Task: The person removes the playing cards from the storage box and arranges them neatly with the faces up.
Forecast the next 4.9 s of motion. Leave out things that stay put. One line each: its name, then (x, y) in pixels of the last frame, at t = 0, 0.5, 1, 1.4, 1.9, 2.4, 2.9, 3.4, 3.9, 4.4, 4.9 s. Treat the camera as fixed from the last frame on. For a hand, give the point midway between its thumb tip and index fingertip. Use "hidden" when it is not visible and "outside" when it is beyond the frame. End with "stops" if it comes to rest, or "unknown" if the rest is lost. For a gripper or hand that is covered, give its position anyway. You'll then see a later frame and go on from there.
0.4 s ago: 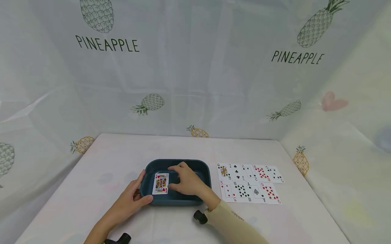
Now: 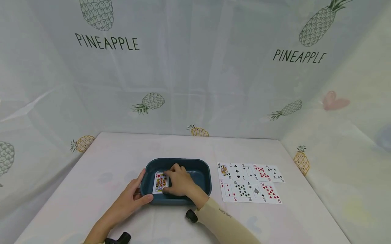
king of hearts card: (161, 182) (163, 183) (166, 183) (169, 183) (176, 181) (184, 177) (199, 172) (222, 174) (252, 184) (274, 186) (285, 189)
right hand: (162, 184) (163, 185) (165, 185) (168, 185) (175, 183) (183, 178) (200, 174) (224, 177) (255, 186) (278, 190) (289, 194)

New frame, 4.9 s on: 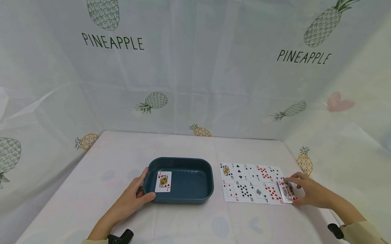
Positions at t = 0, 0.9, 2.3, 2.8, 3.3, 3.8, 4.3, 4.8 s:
right hand: (292, 195) (289, 199) (256, 174) (223, 166) (190, 166) (169, 173) (164, 180) (163, 182)

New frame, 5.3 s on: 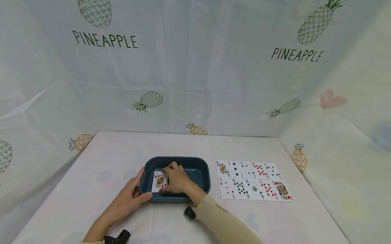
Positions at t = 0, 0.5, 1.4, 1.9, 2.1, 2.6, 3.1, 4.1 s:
jack of hearts card: (160, 180) (161, 180) (184, 170) (206, 170) (218, 170) (252, 178) (283, 186) (298, 192)
right hand: (159, 183) (160, 183) (183, 171) (207, 172) (220, 172) (256, 181) (288, 190) (301, 197)

